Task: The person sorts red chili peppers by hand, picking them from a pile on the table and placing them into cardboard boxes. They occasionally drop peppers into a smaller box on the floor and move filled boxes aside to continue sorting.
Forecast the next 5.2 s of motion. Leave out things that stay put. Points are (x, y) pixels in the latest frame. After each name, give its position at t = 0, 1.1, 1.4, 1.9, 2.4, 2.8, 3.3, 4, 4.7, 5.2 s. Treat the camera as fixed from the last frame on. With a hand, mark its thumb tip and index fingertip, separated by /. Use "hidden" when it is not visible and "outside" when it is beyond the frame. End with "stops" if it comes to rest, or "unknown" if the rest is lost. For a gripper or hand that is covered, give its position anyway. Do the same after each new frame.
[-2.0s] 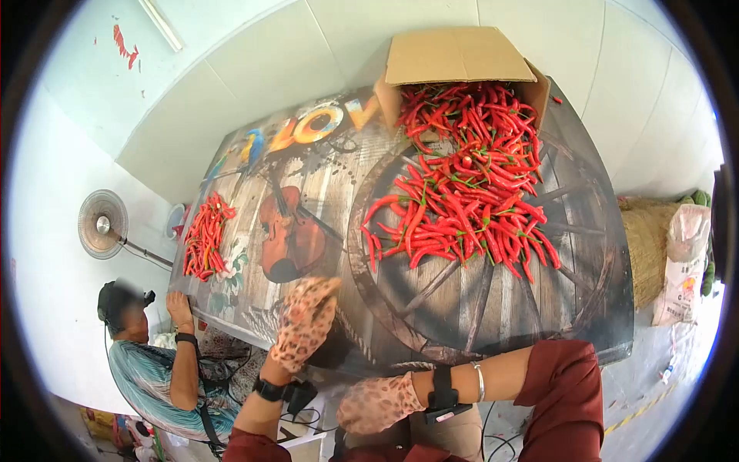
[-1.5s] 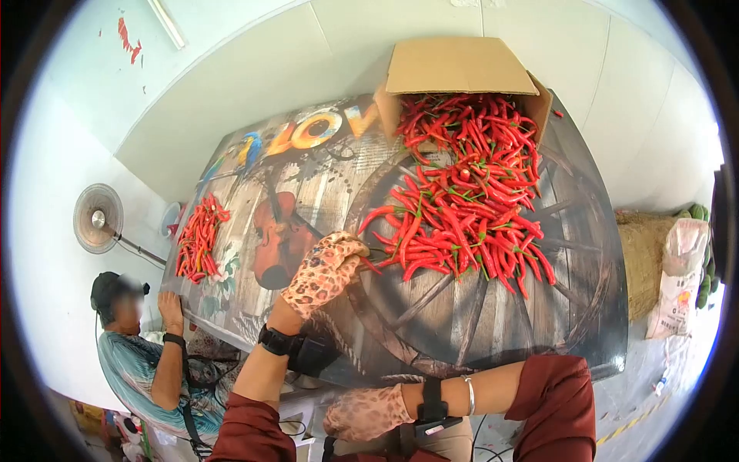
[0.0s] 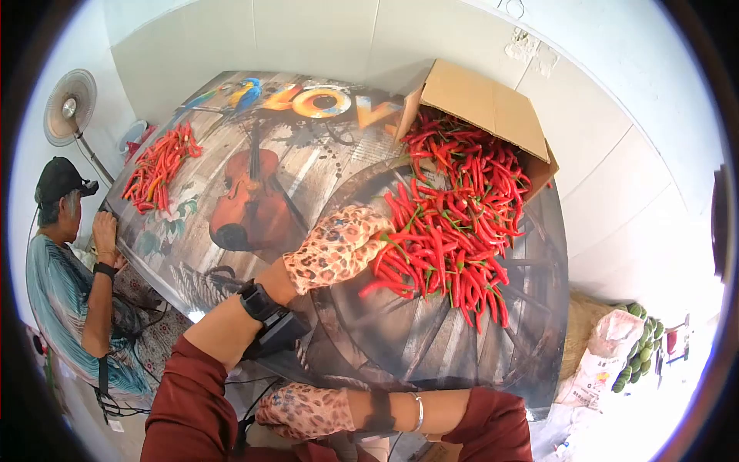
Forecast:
bunch of red chili peppers: hidden (386, 278) (392, 279) (384, 278) (379, 276) (386, 275) (390, 258) (360, 210) (375, 243) (373, 252)
left hand: (378, 244)/(383, 229) (379, 290)/(396, 251) (386, 290)/(404, 260) (388, 255)/(391, 232) (371, 251)/(386, 226) (374, 289)/(397, 256) (371, 273)/(391, 241) (360, 224)/(361, 209) (361, 254)/(377, 218) (358, 264)/(374, 225)
right hand: (282, 417)/(262, 416) (279, 408)/(265, 408) (282, 427)/(269, 431) (284, 431)/(272, 426) (284, 427)/(272, 424) (287, 431)/(277, 425) (289, 428)/(276, 424) (291, 429)/(275, 423) (288, 436)/(272, 427) (269, 427)/(261, 423)

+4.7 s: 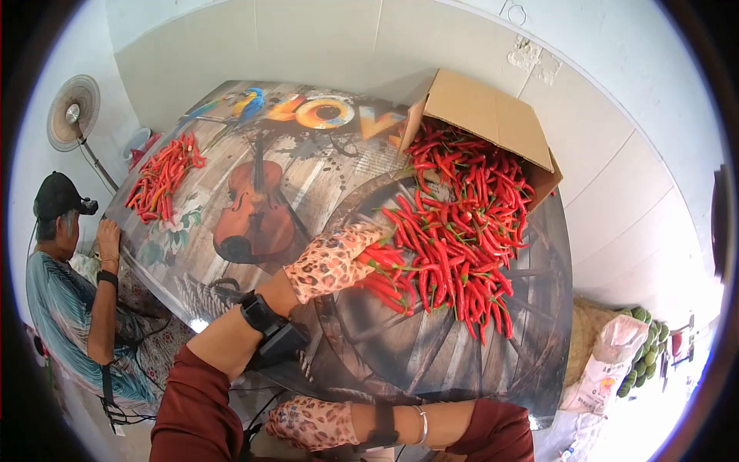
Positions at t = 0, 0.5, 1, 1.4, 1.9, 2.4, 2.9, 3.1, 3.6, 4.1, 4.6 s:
bunch of red chili peppers: (380, 256) (378, 266) (365, 272) (370, 295) (374, 298) (383, 277) (370, 258) (372, 260) (368, 266) (352, 231) (333, 198)
left hand: (366, 268)/(381, 231) (363, 277)/(378, 238) (313, 284)/(324, 250) (355, 306)/(375, 274) (360, 305)/(380, 275) (365, 291)/(380, 254) (358, 274)/(365, 239) (357, 274)/(371, 239) (355, 285)/(362, 246) (354, 256)/(352, 228) (341, 209)/(339, 199)
right hand: (292, 447)/(276, 438) (272, 436)/(265, 432) (291, 445)/(277, 443) (292, 439)/(283, 432) (290, 442)/(282, 435) (295, 437)/(287, 431) (289, 440)/(277, 435) (290, 442)/(275, 438) (279, 438)/(270, 428) (291, 443)/(278, 430) (292, 335)/(282, 331)

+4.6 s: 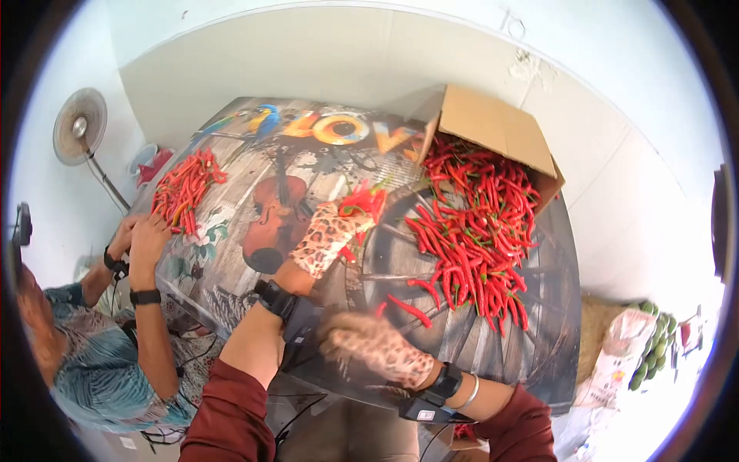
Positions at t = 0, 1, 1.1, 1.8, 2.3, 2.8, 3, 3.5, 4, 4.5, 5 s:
bunch of red chili peppers: (360, 210) (416, 254) (418, 258) (423, 271) (470, 285) (565, 386) (566, 395) (526, 435) hidden hidden hidden
left hand: (369, 220)/(365, 211) (423, 280)/(424, 241) (424, 282)/(425, 239) (403, 242)/(412, 227) (385, 238)/(395, 222) (368, 231)/(380, 213) (378, 233)/(380, 214) (372, 238)/(387, 219) (359, 235)/(379, 218) (384, 242)/(388, 225) (393, 238)/(397, 227)
right hand: (335, 337)/(322, 334) (399, 284)/(410, 248) (407, 266)/(406, 248) (426, 259)/(409, 258) (481, 274)/(460, 260) (562, 391)/(558, 363) (551, 408)/(554, 385) (519, 435)/(520, 429) (489, 426)/(493, 426) (488, 442)/(486, 436) (497, 325)/(501, 314)

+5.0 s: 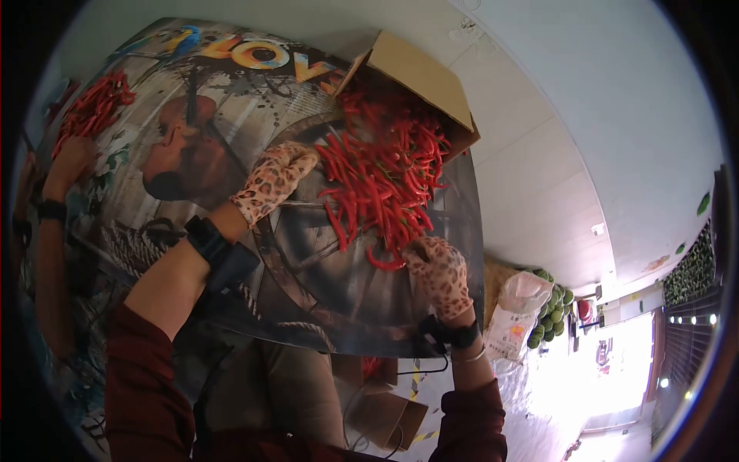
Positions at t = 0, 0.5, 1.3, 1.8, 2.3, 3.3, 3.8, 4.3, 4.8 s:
single red chili pepper: hidden (427, 251) (477, 388) hidden hidden hidden hidden hidden hidden
left hand: (302, 165)/(306, 156) (301, 167)/(310, 161) (302, 165)/(311, 156) (305, 168)/(313, 160) (313, 167)/(315, 163) (334, 203)/(349, 195) (339, 231)/(351, 224) (332, 217)/(361, 198) (330, 216)/(359, 200)
right hand: (410, 259)/(413, 248) (423, 274)/(426, 273) (473, 403)/(475, 403) (458, 411)/(456, 410) (282, 408)/(265, 405) (216, 405)/(204, 400) (223, 406)/(212, 398) (230, 409)/(219, 397) (234, 403)/(223, 395)

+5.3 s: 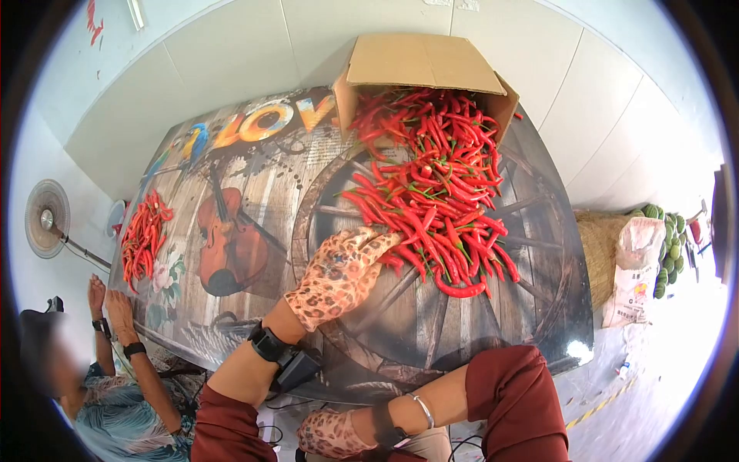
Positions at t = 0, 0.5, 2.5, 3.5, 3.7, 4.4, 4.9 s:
bunch of red chili peppers: (390, 259) (365, 240) (349, 230) (298, 205) (289, 204) (285, 206) (309, 222)
left hand: (376, 268)/(394, 236) (357, 248)/(360, 225) (361, 251)/(343, 206) (312, 192)/(313, 191) (299, 184)/(301, 188) (295, 186)/(297, 194) (315, 201)/(309, 181)
right hand: (321, 449)/(314, 443) (322, 446)/(314, 441) (326, 441)/(328, 445) (326, 437)/(328, 442) (324, 439)/(325, 442) (319, 437)/(318, 438) (321, 438)/(325, 438)

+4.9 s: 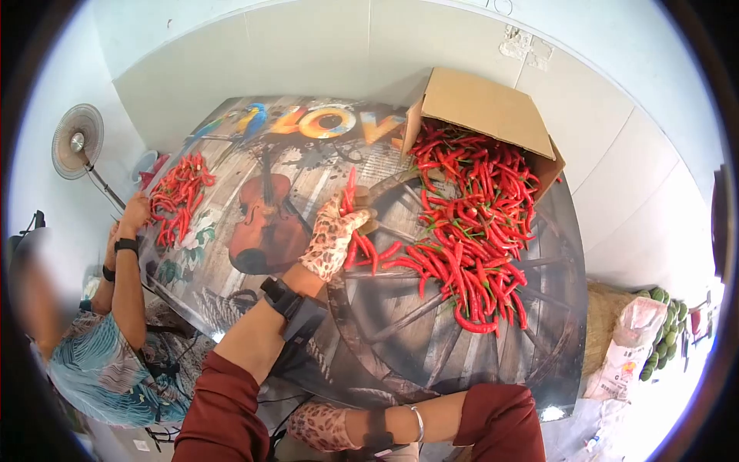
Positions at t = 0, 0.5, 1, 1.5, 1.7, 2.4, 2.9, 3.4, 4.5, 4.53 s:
bunch of red chili peppers: (356, 229) (370, 237) (388, 248) (397, 255) (394, 246) (364, 221) (366, 221) (381, 215) (384, 225) (384, 226)
left hand: (367, 211)/(365, 192) (383, 216)/(381, 201) (406, 273)/(387, 216) (398, 267)/(394, 246) (398, 262)/(397, 246) (373, 215)/(376, 218) (373, 212)/(378, 213) (381, 221)/(379, 212) (392, 244)/(377, 197) (392, 244)/(378, 198)
right hand: (296, 433)/(299, 434) (303, 437)/(302, 444) (298, 435)/(296, 441) (302, 438)/(299, 443) (295, 436)/(292, 441) (299, 434)/(293, 436) (383, 288)/(384, 266) (373, 240)/(388, 196) (377, 234)/(372, 215) (379, 234)/(374, 215)

